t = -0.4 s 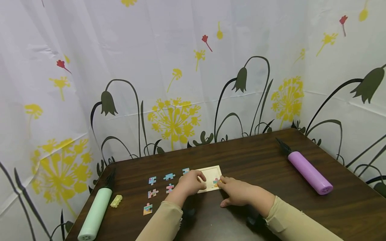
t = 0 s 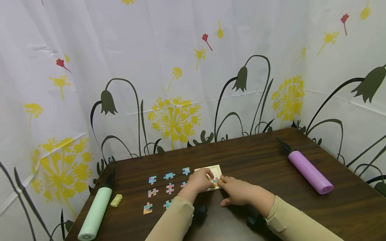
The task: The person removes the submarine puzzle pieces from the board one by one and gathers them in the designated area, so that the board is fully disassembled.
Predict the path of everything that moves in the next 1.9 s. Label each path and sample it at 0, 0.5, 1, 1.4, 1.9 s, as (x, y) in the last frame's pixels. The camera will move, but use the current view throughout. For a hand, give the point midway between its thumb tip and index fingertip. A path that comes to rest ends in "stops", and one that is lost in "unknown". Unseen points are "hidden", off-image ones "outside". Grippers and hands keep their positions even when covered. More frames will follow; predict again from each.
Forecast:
orange and pink jigsaw puzzle piece: (215, 182) (216, 181) (216, 180) (214, 180) (192, 184)
left hand: (206, 181) (208, 181) (207, 181) (203, 175) (182, 179)

